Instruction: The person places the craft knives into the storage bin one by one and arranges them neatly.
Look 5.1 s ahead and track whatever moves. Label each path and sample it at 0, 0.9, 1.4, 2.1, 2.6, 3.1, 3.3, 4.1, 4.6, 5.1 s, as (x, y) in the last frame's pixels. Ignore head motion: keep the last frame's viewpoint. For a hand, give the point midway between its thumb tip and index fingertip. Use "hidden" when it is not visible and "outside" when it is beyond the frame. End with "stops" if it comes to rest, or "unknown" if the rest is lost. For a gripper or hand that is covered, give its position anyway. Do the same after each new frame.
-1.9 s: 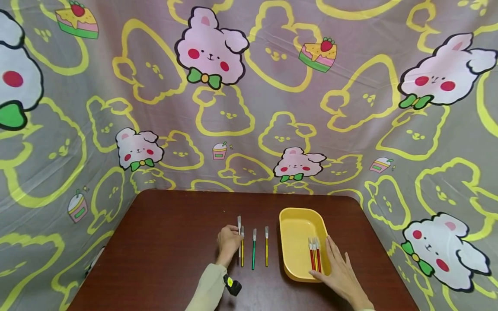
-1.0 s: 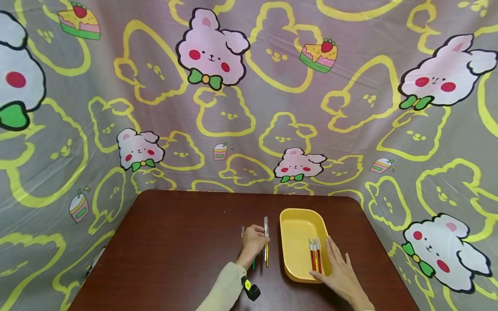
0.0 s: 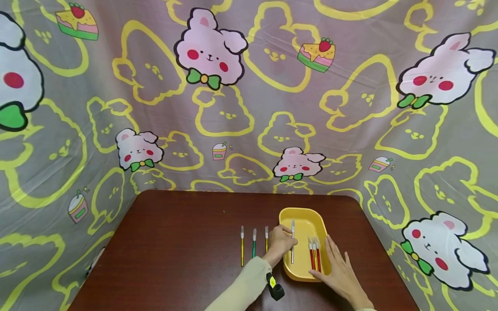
white craft knife: (293, 241) (308, 249) (307, 254) stops
left hand: (294, 239) (309, 247) (309, 251) (307, 252) (307, 250) (307, 251) (306, 251) (306, 239) (293, 233) (273, 236)

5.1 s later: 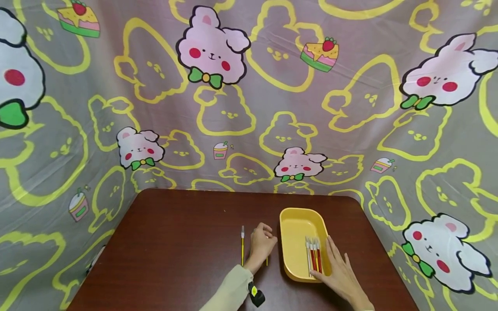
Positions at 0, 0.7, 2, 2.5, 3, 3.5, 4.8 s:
yellow craft knife: (243, 246) hidden (241, 246) (241, 245) (241, 244) (244, 241) (287, 237)
left hand: (273, 236) (255, 241) (241, 244) (242, 243) (243, 243) (246, 239) (287, 237)

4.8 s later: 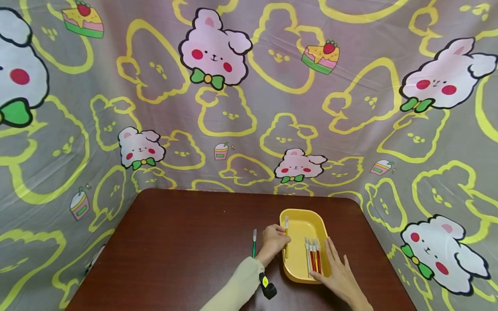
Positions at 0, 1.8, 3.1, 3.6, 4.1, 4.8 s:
yellow craft knife: (286, 238) (304, 257) stops
left hand: (287, 237) (304, 255) (298, 237) (278, 237) (264, 240) (253, 243)

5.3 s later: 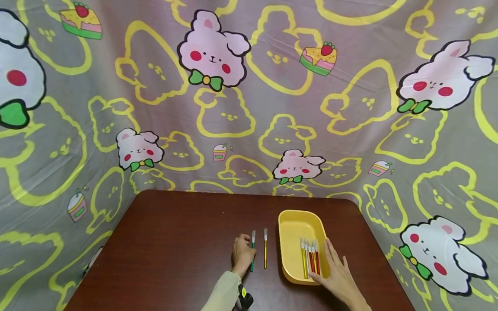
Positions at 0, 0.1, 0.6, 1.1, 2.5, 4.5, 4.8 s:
green craft knife: (252, 251) (252, 251) (251, 249) (250, 250) (285, 242) hidden (302, 258)
left hand: (252, 246) (252, 246) (251, 247) (252, 246) (285, 239) unknown

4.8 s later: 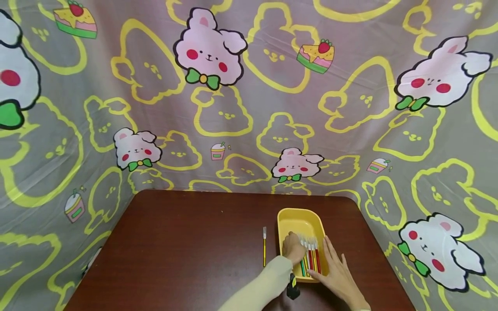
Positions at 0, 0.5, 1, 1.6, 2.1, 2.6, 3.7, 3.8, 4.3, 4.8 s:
yellow craft knife: (265, 247) (265, 247) (265, 247) (265, 247) (265, 247) (264, 247) (264, 243) (264, 242) (270, 235) (283, 237)
left hand: (299, 244) (298, 238) (285, 232) (270, 237) (261, 241) (265, 244) unknown

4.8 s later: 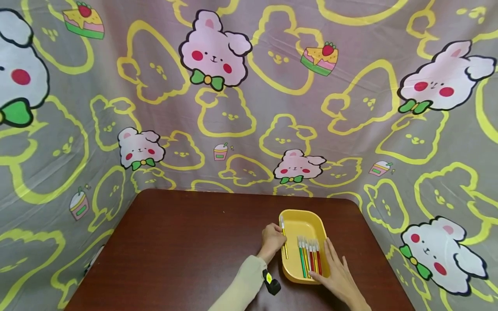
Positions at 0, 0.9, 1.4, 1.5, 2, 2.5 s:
yellow craft knife: (285, 238) (300, 251) (301, 254) (301, 254) stops
left hand: (283, 237) (300, 247) unknown

